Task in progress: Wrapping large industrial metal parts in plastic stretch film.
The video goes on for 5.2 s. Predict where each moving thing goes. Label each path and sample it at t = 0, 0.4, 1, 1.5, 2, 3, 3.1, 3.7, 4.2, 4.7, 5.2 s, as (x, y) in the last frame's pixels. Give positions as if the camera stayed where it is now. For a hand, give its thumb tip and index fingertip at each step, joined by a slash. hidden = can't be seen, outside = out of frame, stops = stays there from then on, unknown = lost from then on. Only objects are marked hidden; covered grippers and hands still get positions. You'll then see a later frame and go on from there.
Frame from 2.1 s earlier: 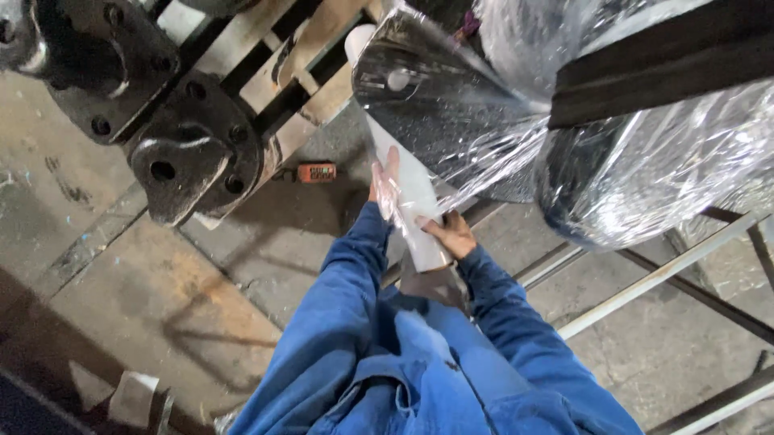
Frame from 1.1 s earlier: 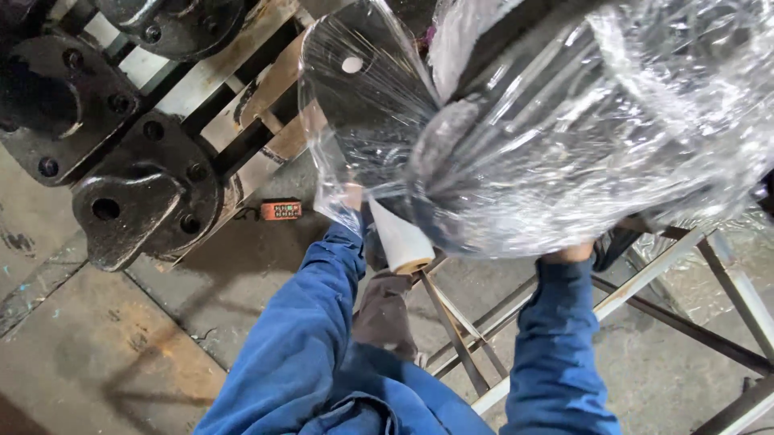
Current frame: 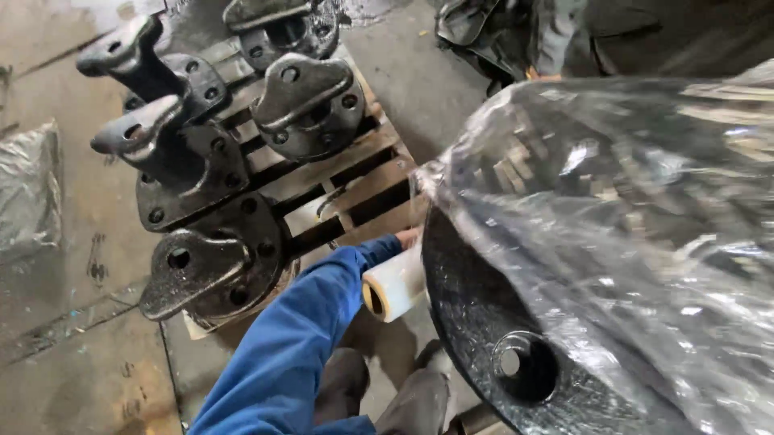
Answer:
roll of plastic stretch film: (417, 273) (415, 252) (433, 254) (453, 293) (451, 303) (422, 323) (488, 363) (444, 408) outside outside (544, 420)
large black metal bollard partly wrapped in film: (605, 248) (595, 209) (624, 243) (626, 249) (615, 251) (557, 277) (639, 303) stops
left hand: (362, 191)/(384, 184) (369, 191)/(392, 187) (366, 199)/(397, 205) (403, 287)/(407, 284) (401, 292)/(425, 295) (400, 283)/(388, 277) (401, 289)/(387, 280) (372, 320)/(362, 302) (348, 370)/(339, 346) (373, 321)/(380, 288) (403, 245)/(407, 214)
right hand: (570, 203)/(555, 189) (611, 228)/(590, 211) (635, 310)/(612, 287) (656, 346)/(633, 320) (664, 347)/(640, 319) (667, 400)/(648, 394) (647, 405)/(646, 401) outside outside outside outside

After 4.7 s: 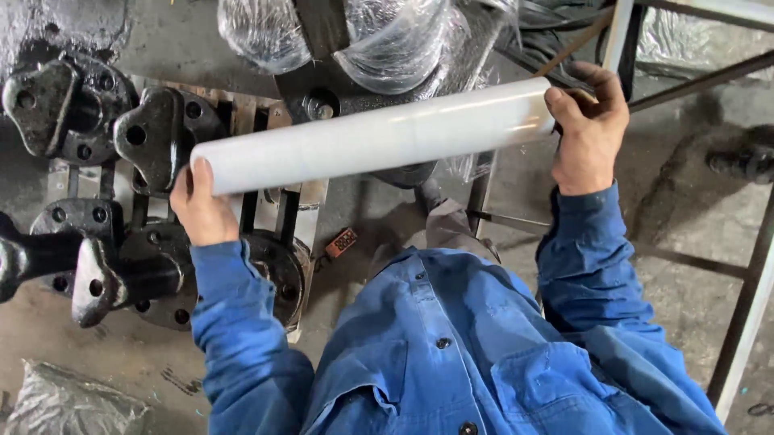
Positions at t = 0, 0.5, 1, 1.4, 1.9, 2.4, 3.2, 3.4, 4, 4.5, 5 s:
roll of plastic stretch film: (377, 138) (330, 99) (319, 77) (311, 80) (297, 109) (302, 102) (302, 110) (313, 99) (307, 132) (375, 118) (410, 181)
left hand: (199, 162)/(206, 153) (159, 111)/(161, 103) (147, 105)/(146, 92) (158, 135)/(166, 129) (181, 145)/(196, 142) (170, 134)/(185, 130) unknown
right hand: (552, 95)/(574, 71) (511, 60)/(524, 43) (517, 25)/(526, 15) (484, 9)/outside (391, 91)/(411, 61) (444, 67)/(459, 39) (438, 170)/(422, 172) (425, 184)/(416, 179) (388, 201)/(380, 202) (439, 166)/(429, 166) (442, 168)/(441, 172)

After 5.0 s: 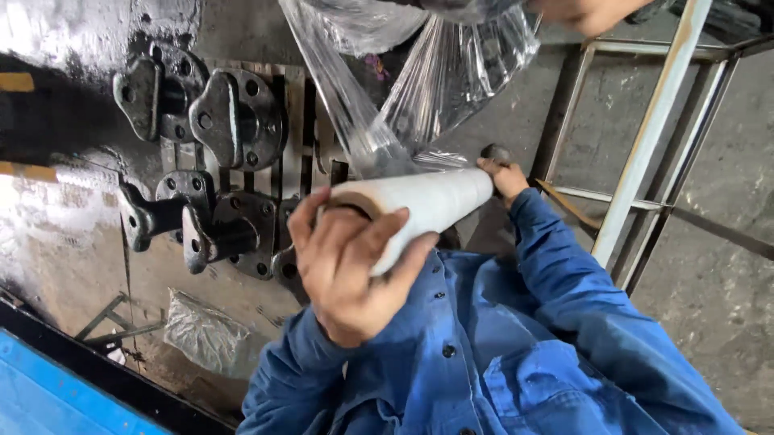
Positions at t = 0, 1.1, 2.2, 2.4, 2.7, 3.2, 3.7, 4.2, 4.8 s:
roll of plastic stretch film: (417, 203) (407, 213) (471, 135) (453, 145) (461, 133) (452, 208) (474, 202) (476, 197) (498, 201)
left hand: (433, 239)/(402, 215) (369, 250)/(353, 243) (514, 147)/(453, 76) (499, 187)/(427, 99) (404, 198)/(355, 165) (366, 178)/(377, 182) (389, 169)/(404, 167) (423, 187)/(432, 184) (418, 207)/(427, 203)
right hand: (481, 159)/(482, 160) (458, 147)/(464, 132) (464, 165)/(478, 141) (451, 178)/(463, 149) (421, 184)/(432, 148) (347, 192)/(365, 174) (372, 225)/(395, 163) (434, 240)/(458, 203) (484, 222)/(556, 184)

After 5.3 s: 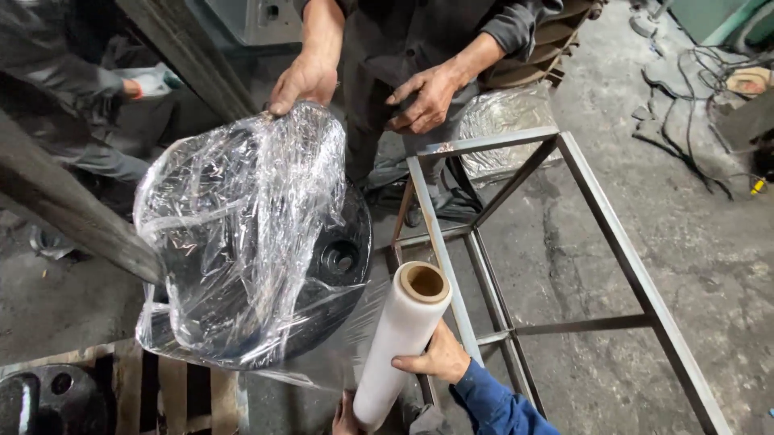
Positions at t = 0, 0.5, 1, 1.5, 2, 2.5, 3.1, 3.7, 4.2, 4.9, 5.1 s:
roll of plastic stretch film: (397, 344) (416, 349) (418, 312) (424, 302) (422, 295) (406, 316) (407, 389) outside outside outside outside
large black metal bollard partly wrapped in film: (254, 242) (254, 242) (254, 242) (254, 242) (254, 242) (254, 242) (254, 242) (175, 284) (104, 329) (183, 288) (187, 290)
left hand: (343, 385)/(352, 382) (352, 390)/(369, 387) (353, 384)/(368, 373) (365, 379)/(369, 364) (357, 365)/(351, 354) (425, 348)/(380, 313) (436, 416)/(389, 373) outside/(362, 432) outside outside (232, 434)/outside
right hand: (396, 366)/(398, 305) (434, 358)/(422, 314) (423, 308)/(433, 241) (411, 295)/(456, 238) (420, 295)/(428, 279) (440, 340)/(451, 319) (381, 297)/(368, 271) (288, 276)/(268, 238) (210, 376)/(194, 346) (274, 245)/(262, 218) (278, 237)/(284, 203)

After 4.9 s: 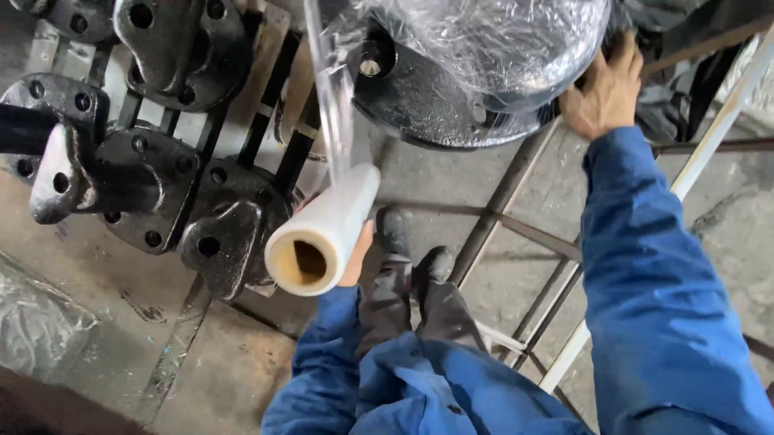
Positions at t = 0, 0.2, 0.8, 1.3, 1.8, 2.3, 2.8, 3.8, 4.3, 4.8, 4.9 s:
roll of plastic stretch film: (329, 224) (341, 209) (379, 174) (267, 129) (316, 140) (331, 162) (396, 240) (331, 247) (367, 234) (414, 260) (421, 254)
large black metal bollard partly wrapped in film: (484, 48) (470, 52) (465, 56) (515, 79) (520, 86) (547, 87) stops
left hand: (372, 223)/(319, 193) (386, 215)/(351, 187) (402, 190)/(350, 148) (303, 135)/(250, 102) (363, 152)/(291, 108) (389, 181)/(242, 131) (411, 285)/(358, 275) (387, 285)/(332, 267) (364, 268)/(302, 282) (505, 356)/(482, 330) (529, 358)/(513, 323)
right hand: (562, 79)/(587, 32) (574, 74)/(621, 36) (562, 111)/(616, 97) (534, 163)/(578, 159) (444, 193)/(437, 188) (421, 181)/(415, 177) (520, 199)/(499, 193) (416, 229)/(418, 222) (500, 204)/(470, 195) (469, 199)/(455, 199) (473, 194)/(459, 196)

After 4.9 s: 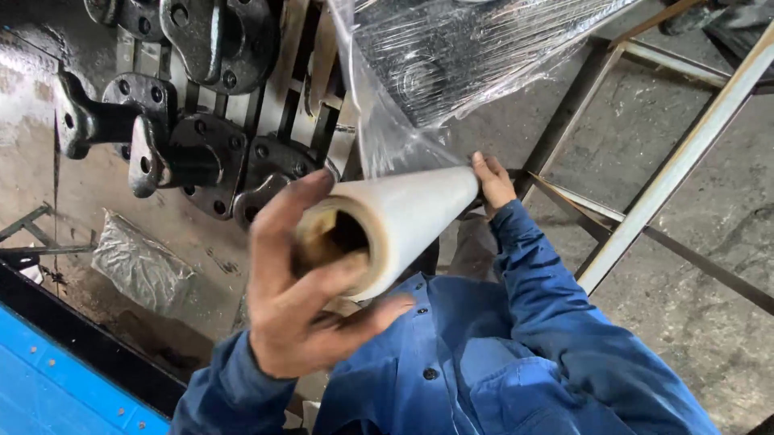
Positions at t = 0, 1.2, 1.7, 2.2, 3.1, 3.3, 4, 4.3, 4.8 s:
roll of plastic stretch film: (393, 217) (392, 216) (340, 217) (309, 142) (175, 61) (152, 27) (322, 39) (299, 83) (339, 165)
large black metal bollard partly wrapped in film: (460, 24) (460, 24) outside outside outside outside outside stops
left hand: (404, 304)/(363, 268) (464, 220)/(466, 170) (407, 209)/(363, 176) (368, 127)/(325, 109) (237, 41)/(202, 38) (203, 43)/(193, 29) (293, 75)/(284, 12) (344, 88)/(318, 62) (377, 170)/(363, 140)
right hand: (479, 156)/(469, 159) outside outside (533, 129)/(553, 108) (397, 87)/(397, 81) (395, 86)/(395, 82) (409, 81)/(401, 82) (422, 89)/(420, 91) (472, 109)/(465, 115)

